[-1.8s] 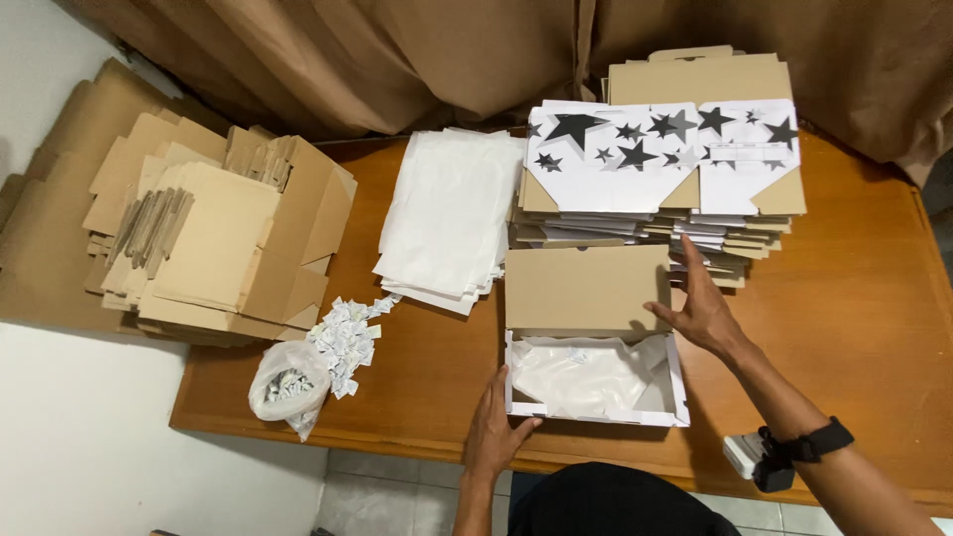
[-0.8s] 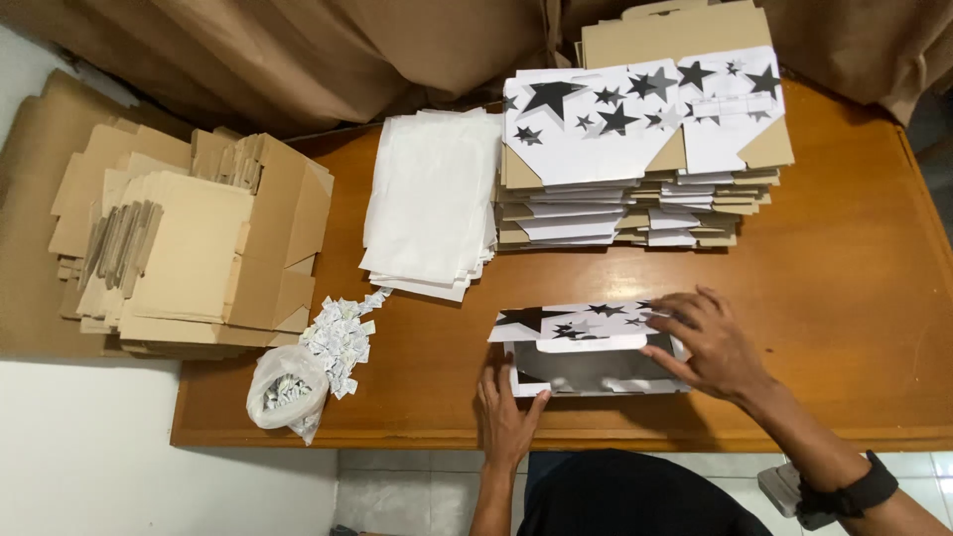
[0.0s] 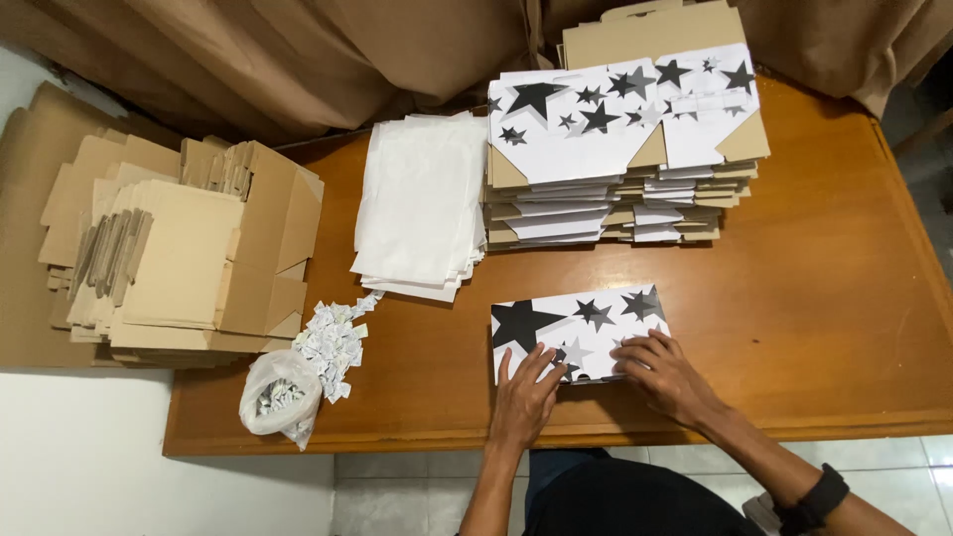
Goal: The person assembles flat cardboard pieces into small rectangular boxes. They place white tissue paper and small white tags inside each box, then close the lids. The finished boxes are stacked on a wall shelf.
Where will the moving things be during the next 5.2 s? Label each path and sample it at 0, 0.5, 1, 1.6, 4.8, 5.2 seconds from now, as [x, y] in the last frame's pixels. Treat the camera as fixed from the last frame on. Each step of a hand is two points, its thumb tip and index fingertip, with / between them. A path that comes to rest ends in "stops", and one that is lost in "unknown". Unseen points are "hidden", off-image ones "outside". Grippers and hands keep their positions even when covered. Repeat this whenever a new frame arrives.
right hand: [629, 382]/[617, 368] [631, 398]/[603, 376] [618, 393]/[586, 378] [605, 378]/[592, 363] unknown

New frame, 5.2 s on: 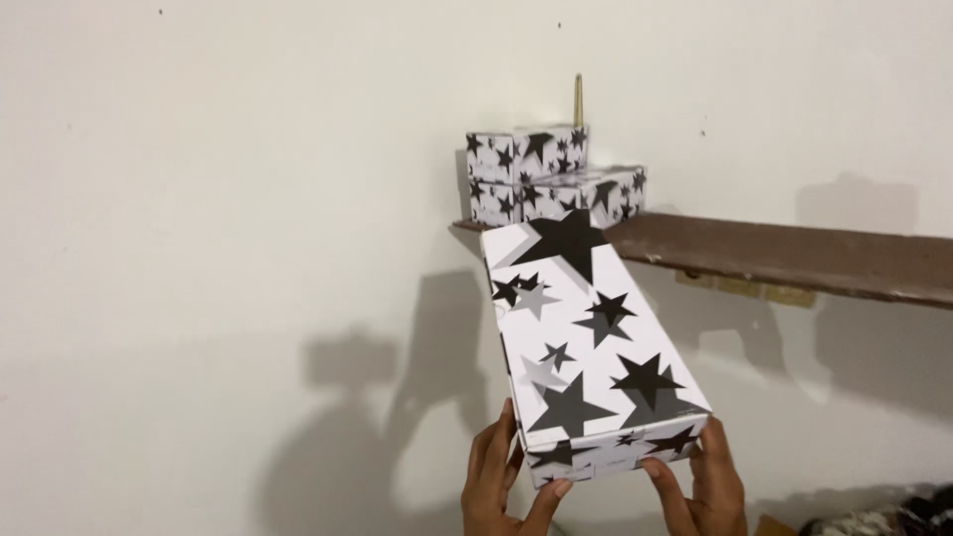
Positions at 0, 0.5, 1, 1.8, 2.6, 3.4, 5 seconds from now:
star-patterned shoebox with tissue paper: [591, 351] [616, 191] [622, 142] [564, 156] [554, 141] [547, 145] hidden
left hand: [569, 471]/[511, 402] [572, 304]/[525, 241] [564, 219]/[526, 160] [524, 186]/[503, 143] [538, 214]/[522, 175] [538, 229]/[522, 190] outside/[664, 494]
right hand: [651, 455]/[675, 403] [655, 303]/[708, 255] [655, 232]/[713, 174] [593, 195]/[641, 142] [563, 216]/[580, 176] [567, 248]/[590, 202] unknown

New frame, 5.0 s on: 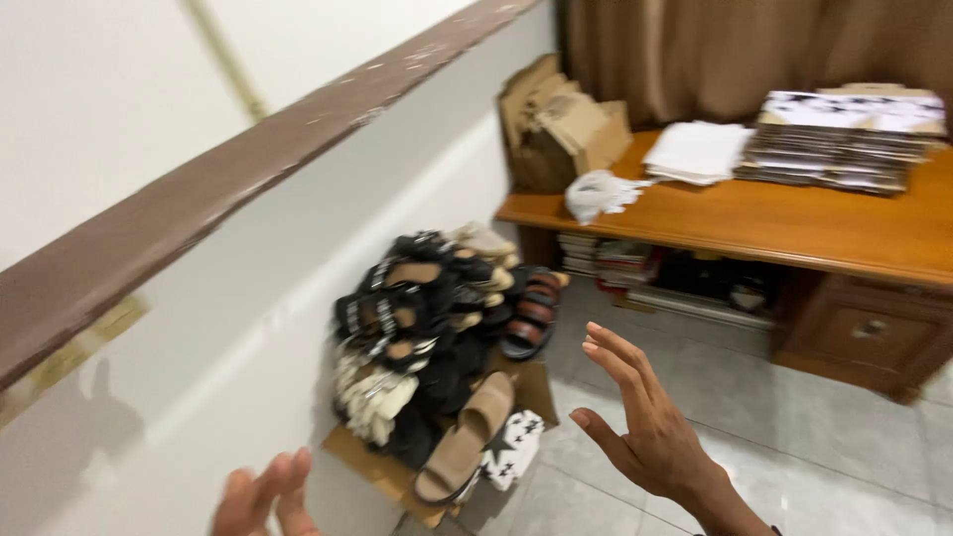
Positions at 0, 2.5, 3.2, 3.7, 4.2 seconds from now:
right hand: [574, 415]/[586, 350] [809, 126]/[833, 93] [756, 108]/[774, 82] [751, 117]/[758, 100] [724, 104]/[727, 90]

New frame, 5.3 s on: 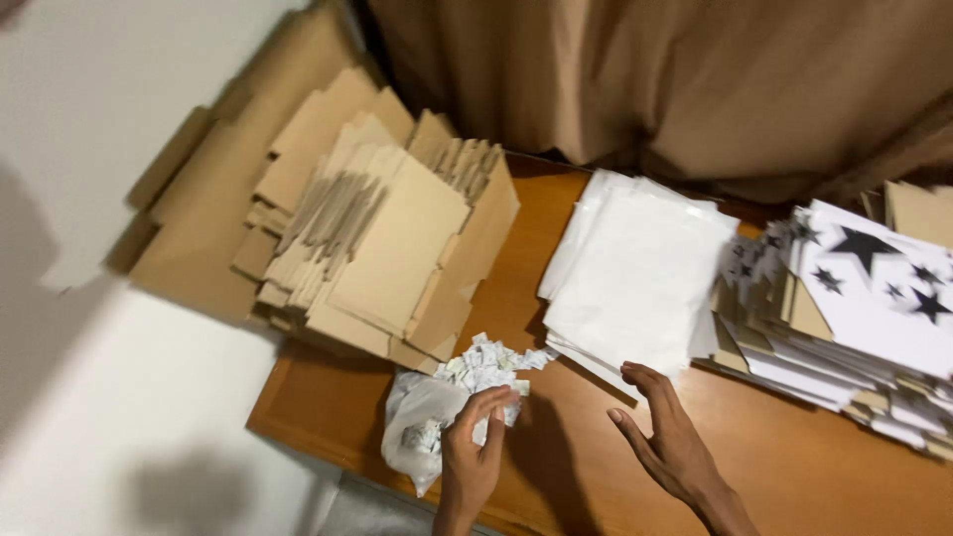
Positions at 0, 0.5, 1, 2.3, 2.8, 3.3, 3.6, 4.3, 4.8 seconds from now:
star-patterned folding box blank: [896, 298] [896, 298] [896, 298] [910, 352] outside outside outside outside outside
left hand: [501, 409]/[507, 393] [600, 410]/[601, 395] [735, 449]/[729, 435] [829, 399]/[853, 364] [869, 464]/[942, 401] outside outside outside/[738, 504] [769, 525]/[753, 488]
right hand: [615, 414]/[626, 372] [711, 458]/[740, 425] [881, 517]/[924, 493] outside outside outside outside outside outside

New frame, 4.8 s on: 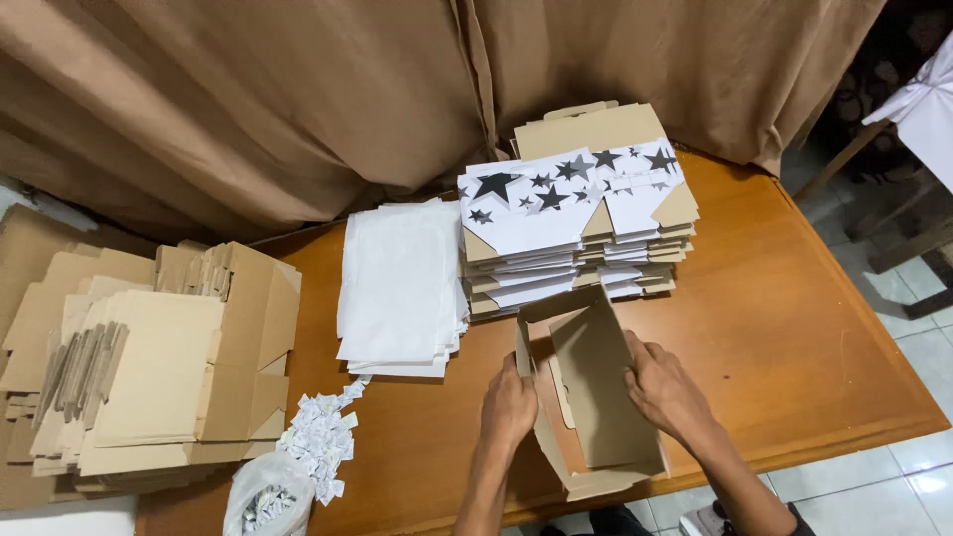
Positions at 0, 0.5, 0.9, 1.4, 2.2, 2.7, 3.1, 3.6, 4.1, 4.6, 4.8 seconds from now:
star-patterned folding box blank: [588, 393] [587, 385] [596, 385] [587, 395] [566, 396] [553, 395] [555, 409] [554, 408] [550, 411] [545, 406] [543, 407]
left hand: [523, 377]/[515, 359] [557, 363]/[523, 325] [569, 364]/[529, 325] [538, 330]/[530, 310] [478, 355]/[471, 330] [480, 388]/[455, 364] [493, 411]/[450, 368] [473, 409]/[458, 376] [468, 421]/[461, 371] [478, 419]/[449, 384] [478, 420]/[453, 378]
right hand: [629, 374]/[627, 331] [609, 374]/[621, 322] [591, 382]/[619, 326] [590, 391]/[589, 337] [606, 380]/[613, 335] [601, 375]/[600, 348] [597, 371]/[584, 359] [604, 362]/[605, 346] [591, 380]/[592, 360] [597, 393]/[584, 374] [592, 395]/[582, 374]

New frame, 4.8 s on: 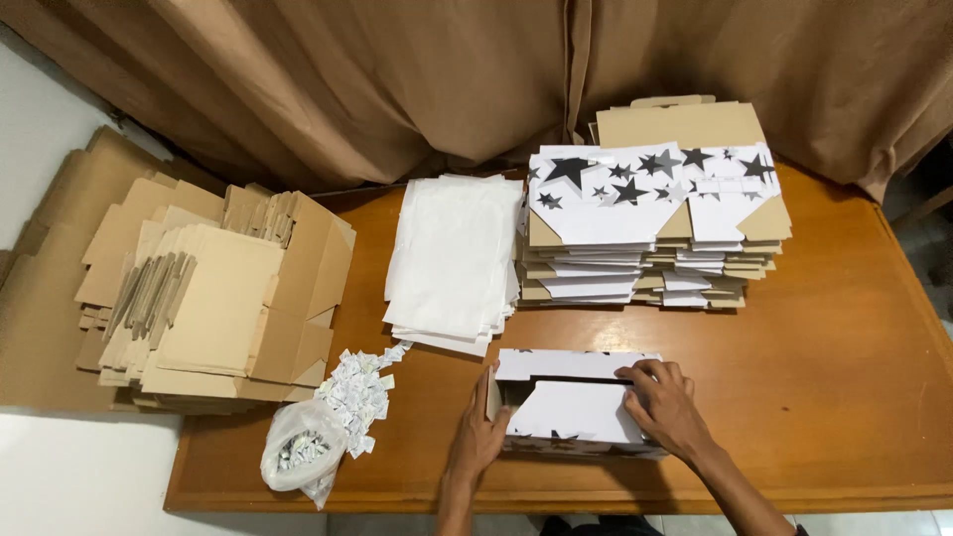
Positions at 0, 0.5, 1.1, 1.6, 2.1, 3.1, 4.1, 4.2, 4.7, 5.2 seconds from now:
left hand: [508, 407]/[487, 360] [510, 428]/[487, 372] [513, 439]/[504, 391] [503, 439]/[500, 394] [508, 450]/[501, 398] [507, 455]/[502, 401] [519, 441]/[501, 397] [521, 446]/[502, 397] [525, 432]/[506, 392] [533, 439]/[521, 390]
right hand: [628, 399]/[620, 376] [628, 407]/[628, 386] [669, 396]/[651, 385] [665, 421]/[647, 385] [627, 439]/[643, 388] [685, 416]/[675, 374] [664, 450]/[691, 371] [668, 448]/[684, 363] [635, 441]/[635, 368] [621, 448]/[632, 388]

